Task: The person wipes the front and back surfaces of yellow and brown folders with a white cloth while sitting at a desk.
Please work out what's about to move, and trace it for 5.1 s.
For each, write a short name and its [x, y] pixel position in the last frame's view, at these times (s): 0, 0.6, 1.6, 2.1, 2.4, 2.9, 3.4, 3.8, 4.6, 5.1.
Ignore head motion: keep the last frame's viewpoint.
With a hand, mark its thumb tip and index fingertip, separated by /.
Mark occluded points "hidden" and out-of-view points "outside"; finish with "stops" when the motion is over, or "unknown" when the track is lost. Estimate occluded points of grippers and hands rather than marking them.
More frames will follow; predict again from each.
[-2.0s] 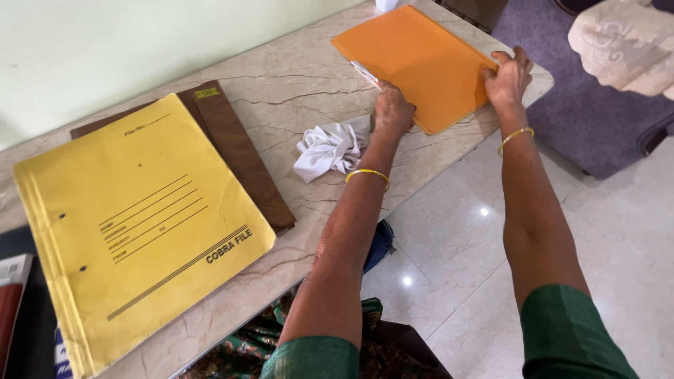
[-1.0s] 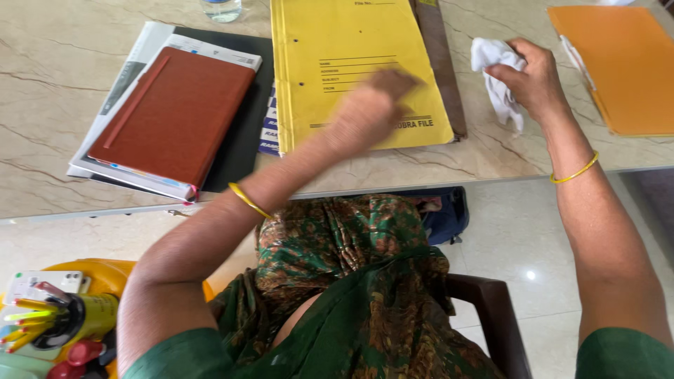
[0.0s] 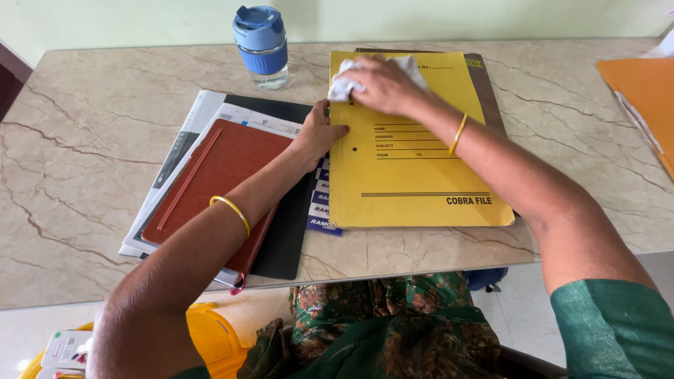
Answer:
white cloth: [363, 80] [409, 145] [412, 97] [412, 103] [414, 102] [411, 101] [412, 155] [422, 174] [370, 192] [376, 97]
yellow Cobra file folder: [416, 139] [411, 132] [398, 148] [398, 148] [398, 148] [398, 148] [398, 148] [389, 149] [397, 148] [387, 146]
left hand: [348, 126]/[334, 102] [338, 123]/[329, 96] [439, 320]/[475, 310] unknown
right hand: [353, 92]/[342, 83] [411, 172]/[388, 163] [420, 103]/[412, 92] [404, 117]/[398, 103] [400, 115]/[396, 104] [411, 115]/[401, 104] [417, 178]/[396, 160] [425, 193]/[406, 179] [387, 221]/[357, 227] [376, 131]/[358, 113]

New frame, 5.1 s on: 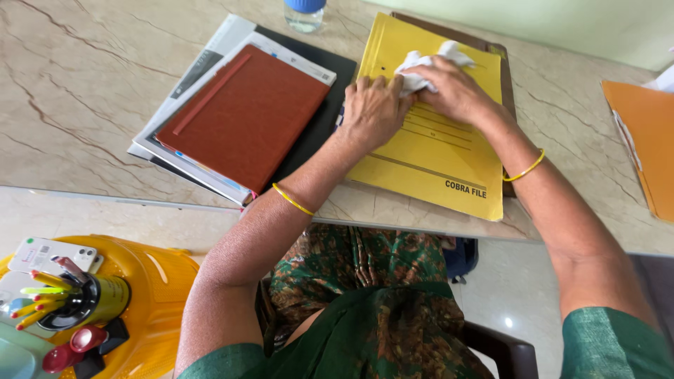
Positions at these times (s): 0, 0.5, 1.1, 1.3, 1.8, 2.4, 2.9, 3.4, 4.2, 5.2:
white cloth: [425, 69] [413, 35] [455, 87] [443, 106] [417, 122] [505, 140] [487, 85] [427, 42] [490, 56] [423, 153]
yellow Cobra file folder: [428, 118] [436, 127] [441, 128] [443, 128] [455, 138] [448, 131] [446, 123] [450, 123] [449, 113] [454, 132]
left hand: [412, 102]/[395, 85] [414, 127]/[390, 80] [404, 120]/[391, 85] [394, 111]/[395, 69] [400, 96]/[405, 74] [398, 98]/[398, 78] [431, 101]/[422, 69] [432, 98]/[414, 62] [423, 95]/[411, 62] [423, 91]/[412, 64]
right hand: [416, 104]/[404, 82] [407, 55]/[401, 42] [448, 109]/[437, 86] [440, 133]/[428, 108] [404, 165]/[389, 140] [496, 175]/[487, 156] [466, 108]/[466, 85] [416, 60]/[411, 43] [483, 76]/[492, 59] [415, 195]/[396, 174]

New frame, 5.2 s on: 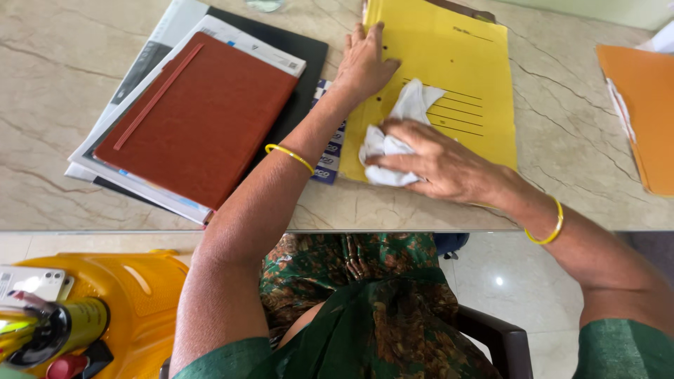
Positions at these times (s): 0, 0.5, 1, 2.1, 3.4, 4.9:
white cloth: [398, 135] [432, 128] [453, 38] [449, 11] [461, 128] [424, 25]
yellow Cobra file folder: [432, 103] [417, 93] [426, 101] [429, 92] [420, 110] [425, 109]
left hand: [395, 59]/[381, 27] [402, 77]/[398, 48] [406, 81]/[399, 53] [406, 74]/[401, 41] [389, 66]/[380, 50] [386, 30]/[375, 12]
right hand: [392, 181]/[370, 161] [430, 166]/[416, 137] [442, 58]/[442, 39] [425, 27]/[429, 8] [446, 167]/[430, 138] [399, 38]/[397, 24]

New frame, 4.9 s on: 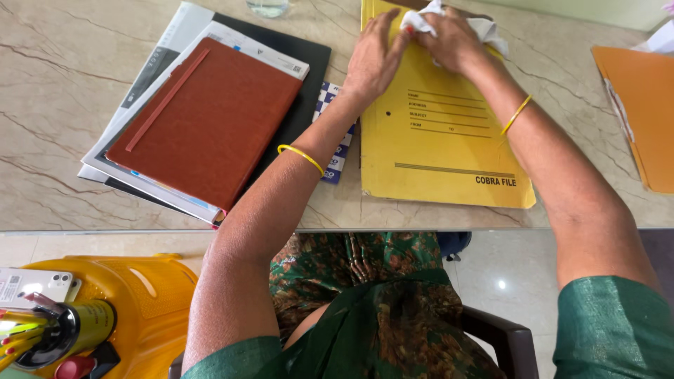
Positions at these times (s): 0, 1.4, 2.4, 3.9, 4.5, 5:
white cloth: [442, 25] [516, 64] [515, 77] [450, 123] [391, 24] [411, 112]
yellow Cobra file folder: [442, 109] [446, 95] [441, 64] [423, 99] stops
left hand: [405, 31]/[394, 13] [386, 52]/[388, 9] outside [363, 114]/[345, 73] [357, 104]/[345, 69] [358, 104]/[345, 76]
right hand: [416, 38]/[415, 25] [516, 70]/[516, 60] [515, 79]/[512, 72] [423, 159]/[408, 131] [366, 41]/[362, 21] [380, 150]/[366, 121]

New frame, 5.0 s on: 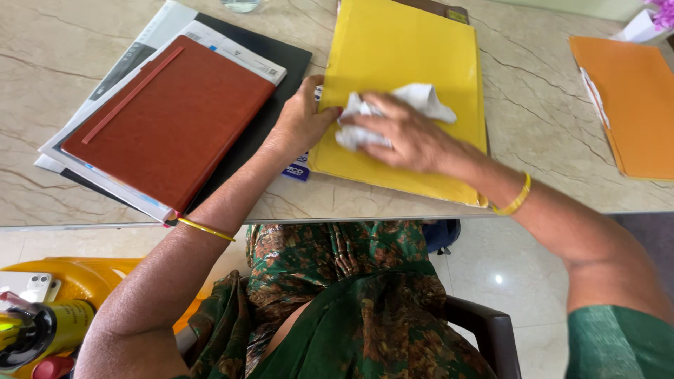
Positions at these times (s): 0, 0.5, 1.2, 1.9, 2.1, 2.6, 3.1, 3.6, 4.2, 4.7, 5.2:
white cloth: [385, 114] [450, 88] [397, 106] [373, 87] [401, 93] [401, 92] [398, 94] [416, 91] [425, 76] [423, 81] [429, 53]
yellow Cobra file folder: [402, 103] [403, 108] [402, 110] [406, 106] [413, 105] [456, 103] [456, 103] [456, 103] [456, 103] [420, 104] [414, 91]
left hand: [336, 107]/[324, 80] [334, 107]/[320, 73] [339, 112]/[325, 78] [335, 110]/[318, 64] [330, 109]/[316, 67] [511, 304]/[533, 259] outside/[544, 378] [417, 103]/[423, 37] [367, 12]/[367, 7] [405, 114]/[402, 72] [407, 101]/[421, 41]
right hand: [358, 152]/[342, 124] [440, 108]/[433, 83] [382, 130]/[367, 105] [369, 109]/[352, 85] [420, 60]/[405, 43] [416, 69]/[406, 62] [398, 85]/[394, 49] [415, 58]/[412, 35] [480, 16]/[479, 6] [416, 92]/[407, 70] [405, 114]/[399, 103]

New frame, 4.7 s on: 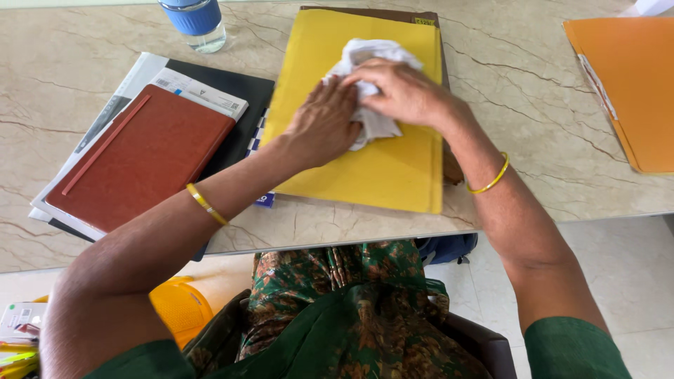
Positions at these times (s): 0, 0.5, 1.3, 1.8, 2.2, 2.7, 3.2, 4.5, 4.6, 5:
white cloth: [371, 86] [380, 58] [374, 18] [372, 80] [369, 76] [315, 103] [298, 32] [400, 79] [400, 116] [359, 84]
yellow Cobra file folder: [356, 112] [353, 99] [359, 79] [364, 88] [350, 90] [358, 103] [345, 104] [341, 109] [335, 108] [345, 106]
left hand: [360, 121]/[351, 81] [367, 106]/[371, 47] [375, 42]/[372, 9] [377, 83]/[366, 34] [290, 79]/[274, 62] [292, 78]/[280, 61] [290, 75]/[281, 61] [298, 85]/[274, 60] [295, 84]/[271, 60] [299, 80]/[284, 63]
right hand: [364, 98]/[351, 79] [354, 122]/[348, 112] [339, 165]/[317, 113] [389, 95]/[367, 28] [394, 72]/[391, 63] [338, 106]/[326, 94] [320, 32]/[298, 28] [425, 99]/[428, 90] [424, 139]/[424, 126] [388, 87]/[377, 76]

